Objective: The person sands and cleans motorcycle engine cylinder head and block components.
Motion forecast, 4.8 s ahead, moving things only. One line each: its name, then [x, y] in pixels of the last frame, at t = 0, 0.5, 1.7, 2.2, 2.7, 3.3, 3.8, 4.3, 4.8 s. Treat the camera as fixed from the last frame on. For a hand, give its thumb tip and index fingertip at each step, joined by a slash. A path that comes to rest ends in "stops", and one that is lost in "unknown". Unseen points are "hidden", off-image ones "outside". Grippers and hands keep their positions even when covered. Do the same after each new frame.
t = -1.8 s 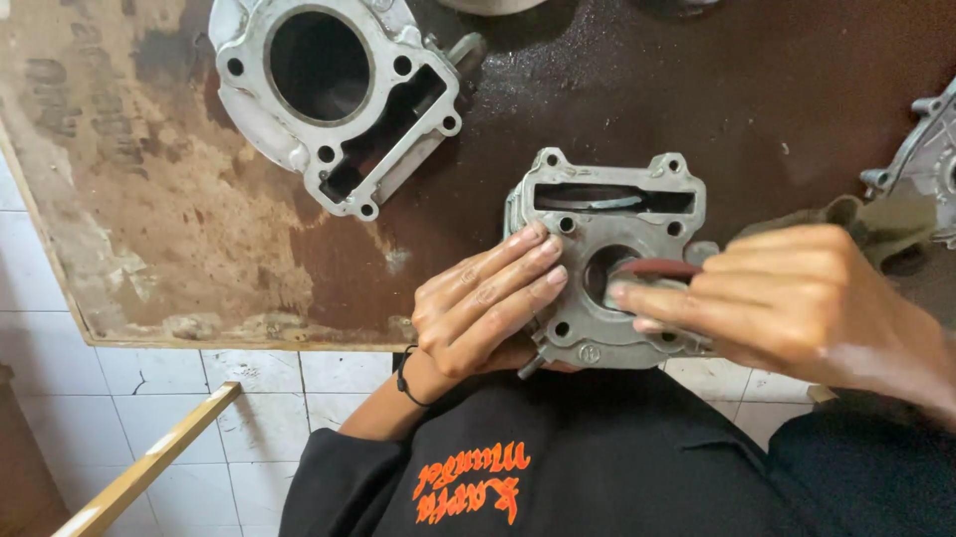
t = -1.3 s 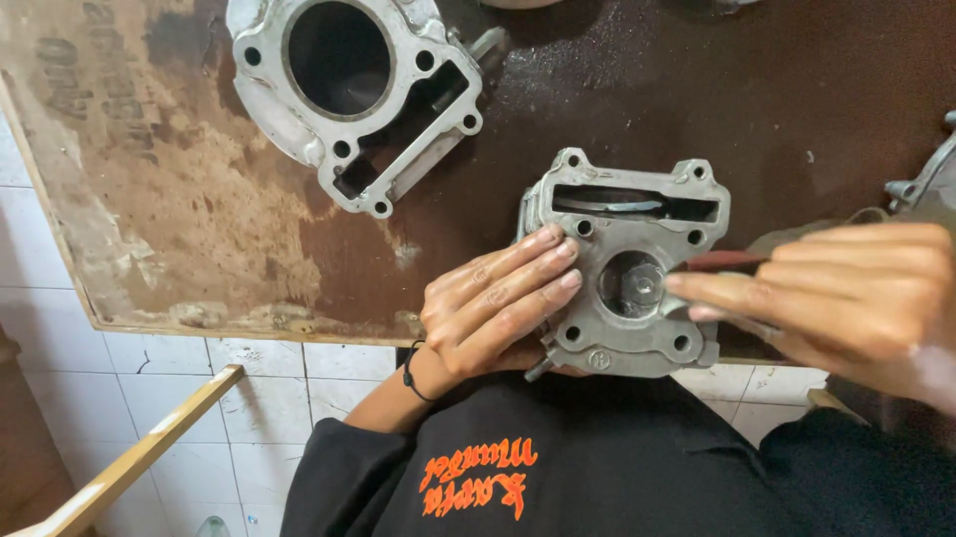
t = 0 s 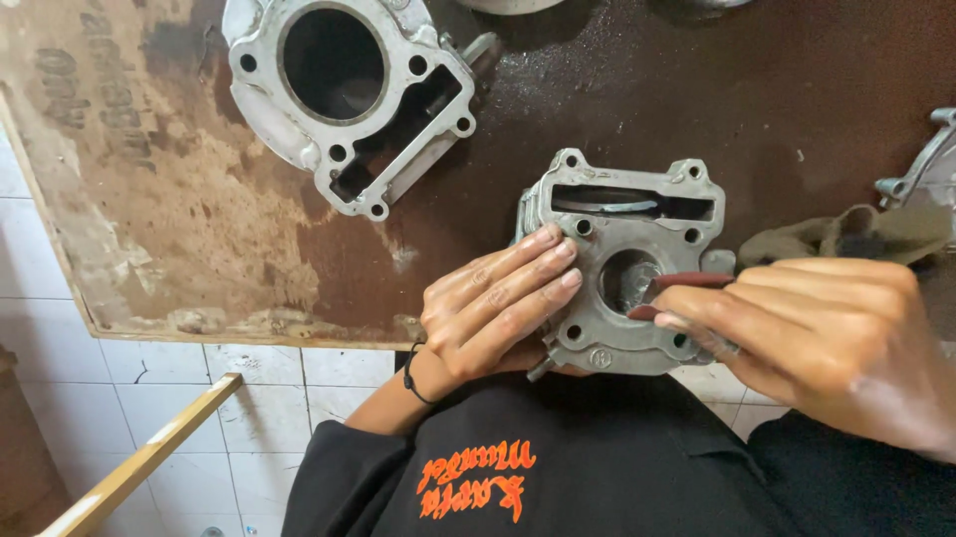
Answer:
grey metal cylinder head: [626, 264] [653, 161] [662, 148] [662, 155] [668, 161] [662, 182] [679, 176] [640, 171] [615, 172]
folded reddish sandpaper: [680, 292] [823, 149] [700, 191] [758, 216] [686, 257] [854, 158] [763, 162] [685, 97] [644, 191]
left hand: [566, 320]/[570, 267] [647, 164]/[604, 84] [614, 96]/[624, 52] [612, 99]/[617, 56] [620, 107]/[624, 57] [616, 131]/[625, 83] [620, 133]/[634, 76] [566, 132]/[603, 54] [538, 123]/[587, 76]
right hand: [689, 333]/[670, 298] [806, 204]/[814, 161] [724, 208]/[699, 207] [734, 259]/[733, 240] [735, 277]/[708, 271] [892, 185]/[876, 163] [776, 200]/[768, 182] [724, 137]/[715, 100] [709, 199]/[692, 191]

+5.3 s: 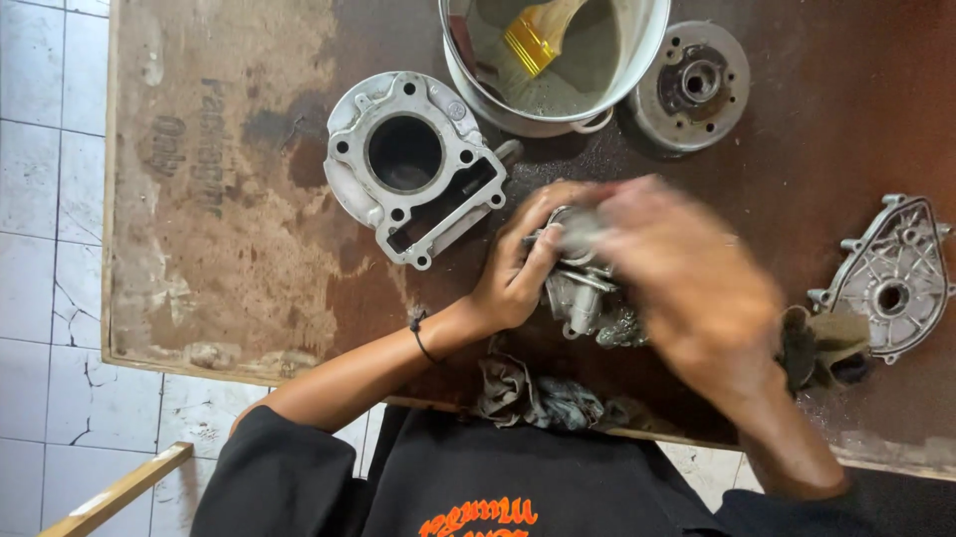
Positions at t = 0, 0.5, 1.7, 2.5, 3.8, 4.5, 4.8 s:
grey metal cylinder head: [590, 280] [632, 268] [619, 295] [645, 294] [646, 279] [637, 282] [634, 287]
folded reddish sandpaper: [590, 221] [626, 176] [612, 234] [619, 224] [576, 246] [562, 286] [533, 283]
left hand: [556, 228]/[589, 194] [571, 276]/[565, 195] [611, 249]/[580, 205] [618, 226]/[581, 241] [556, 258]/[569, 231] [557, 283]/[566, 273] [532, 296]/[511, 282]
right hand: [622, 243]/[605, 230] [689, 220]/[664, 197] [670, 241]/[659, 200] [659, 248]/[641, 214] [720, 275]/[789, 222] [680, 273]/[701, 245] [678, 279]/[718, 229]

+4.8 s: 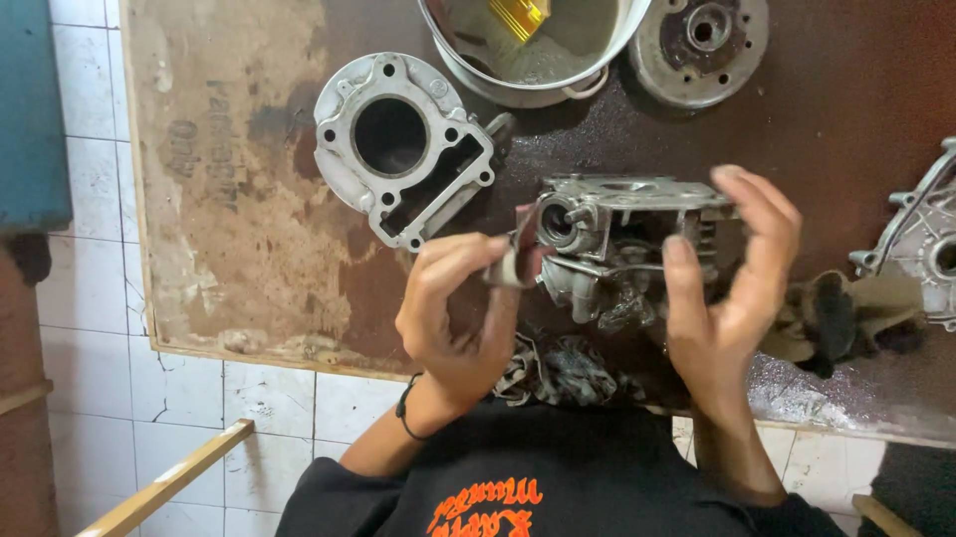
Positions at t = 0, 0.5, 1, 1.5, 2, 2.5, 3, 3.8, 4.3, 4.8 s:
folded reddish sandpaper: [517, 251] [698, 286] [735, 288] [690, 330] [647, 329] [674, 328] [700, 337] [770, 375] [821, 355] [675, 338]
left hand: [517, 265]/[491, 250] [599, 353]/[586, 231] [622, 313]/[617, 195] [655, 338]/[621, 207] [619, 275]/[619, 212] [626, 276]/[621, 208] [630, 280]/[627, 215] [623, 341]/[612, 328] [597, 336]/[580, 306] [623, 304]/[611, 239]
right hand: [676, 238]/[722, 179] [708, 266]/[745, 261] [727, 281]/[727, 287] [649, 329]/[681, 323] [662, 328]/[700, 382] [675, 317]/[681, 361] [693, 319]/[694, 365] [762, 350]/[768, 341] [778, 357]/[787, 331] [640, 359]/[671, 321]

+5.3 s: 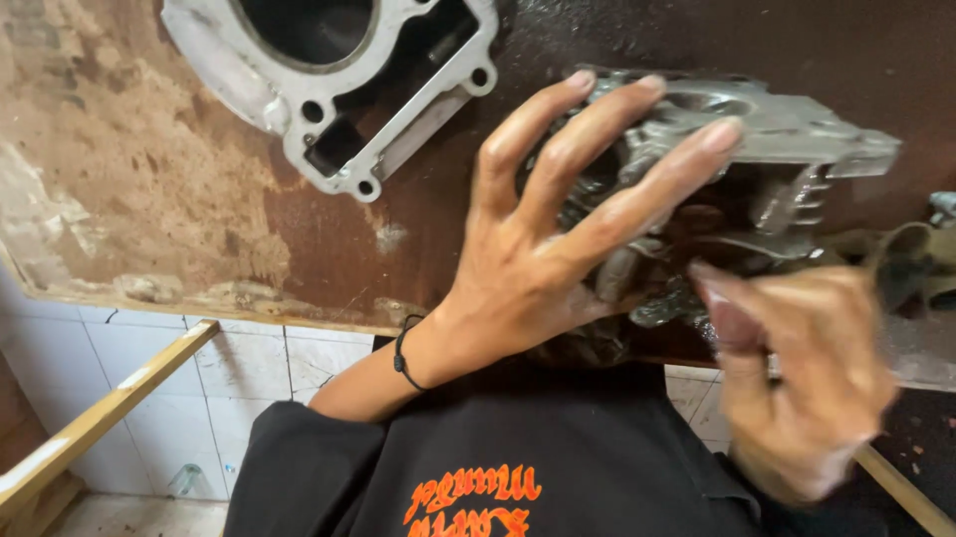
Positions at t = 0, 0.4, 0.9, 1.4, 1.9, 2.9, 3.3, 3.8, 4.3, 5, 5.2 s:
grey metal cylinder head: [717, 191] [700, 190] [693, 194] [696, 191] [717, 198] [714, 202] [740, 206] [745, 198] [736, 202] [751, 197] [738, 196]
folded reddish sandpaper: [729, 313] [690, 305] [733, 318] [710, 262] [774, 252] [897, 235] [950, 228] [782, 265] [755, 263] [807, 226] [798, 220]
left hand: [686, 226]/[704, 146] [684, 242]/[696, 167] [673, 244]/[689, 168] [639, 279]/[609, 203] [682, 303]/[715, 132] [685, 260]/[755, 138] [709, 289]/[796, 115] [709, 279]/[807, 114] [694, 273]/[802, 116] [704, 279]/[788, 111] [699, 264]/[771, 109]
right hand: [697, 323]/[699, 291] [710, 327]/[691, 277] [790, 354]/[741, 306] [728, 276]/[716, 235] [784, 278]/[783, 239] unknown

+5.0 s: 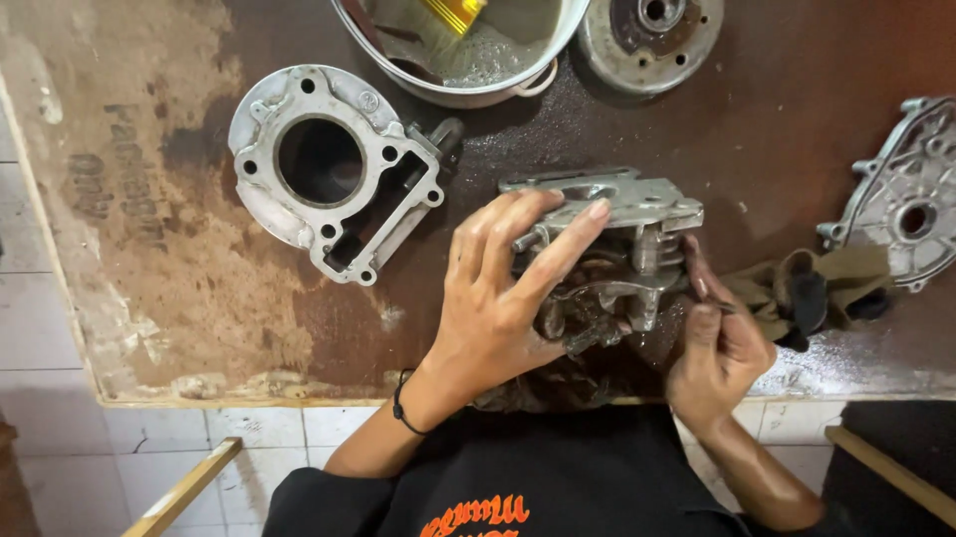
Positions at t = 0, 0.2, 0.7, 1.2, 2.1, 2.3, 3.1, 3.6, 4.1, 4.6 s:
grey metal cylinder head: [609, 260] [607, 260] [603, 263] [608, 287] [618, 232] [614, 226] [615, 221] [614, 217] [603, 221] [612, 219]
folded reddish sandpaper: [699, 272] [695, 268] [686, 286] [706, 309] [702, 261] [711, 247] [616, 314] [564, 355] [601, 322] [583, 296]
left hand: [609, 319]/[597, 211] [607, 309]/[596, 209] [612, 310]/[596, 209] [628, 340]/[601, 195] [643, 214]/[595, 180] [636, 205]/[595, 169] [623, 178]/[600, 140] [624, 173]/[600, 138] [612, 173]/[586, 140] [616, 175]/[596, 139]
right hand: [703, 285]/[690, 257] [702, 275]/[677, 261] [694, 291]/[687, 276] [671, 332]/[699, 324] [697, 285]/[685, 298] [676, 284]/[677, 292] [579, 363]/[588, 355] [592, 368]/[619, 386] [581, 353]/[588, 366] [569, 356]/[575, 358]

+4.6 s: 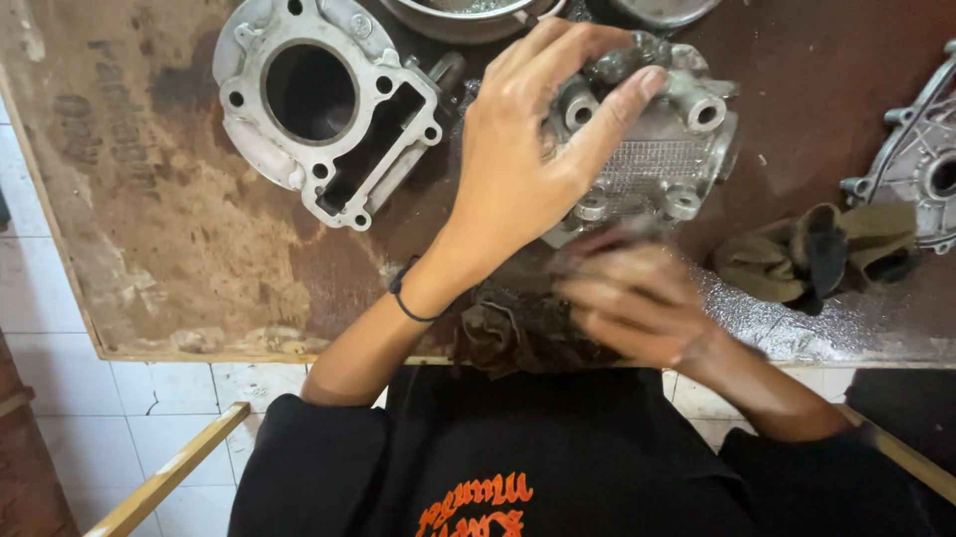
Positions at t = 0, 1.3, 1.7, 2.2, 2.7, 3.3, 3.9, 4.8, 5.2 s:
grey metal cylinder head: [639, 145] [624, 180] [614, 148] [611, 175] [621, 171] [620, 179] [618, 181] [622, 194] [625, 189]
folded reddish sandpaper: [600, 246] [636, 181] [642, 162] [602, 156] [642, 158] [675, 132] [685, 126] [647, 84] [675, 134]
left hand: [647, 89]/[624, 53] [546, 78]/[626, 53] [557, 39]/[562, 91] [579, 48]/[607, 99] [552, 81]/[565, 136] [585, 78]/[580, 132] [595, 85]/[595, 120] [574, 109]/[606, 104] [594, 96]/[605, 110]
right hand: [584, 310]/[591, 311] [688, 180]/[644, 173] [663, 171]/[630, 144] [639, 167]/[609, 142] [676, 159]/[641, 148] [708, 169]/[660, 173] [736, 169]/[686, 182] [653, 157]/[608, 143] [726, 193]/[657, 176]

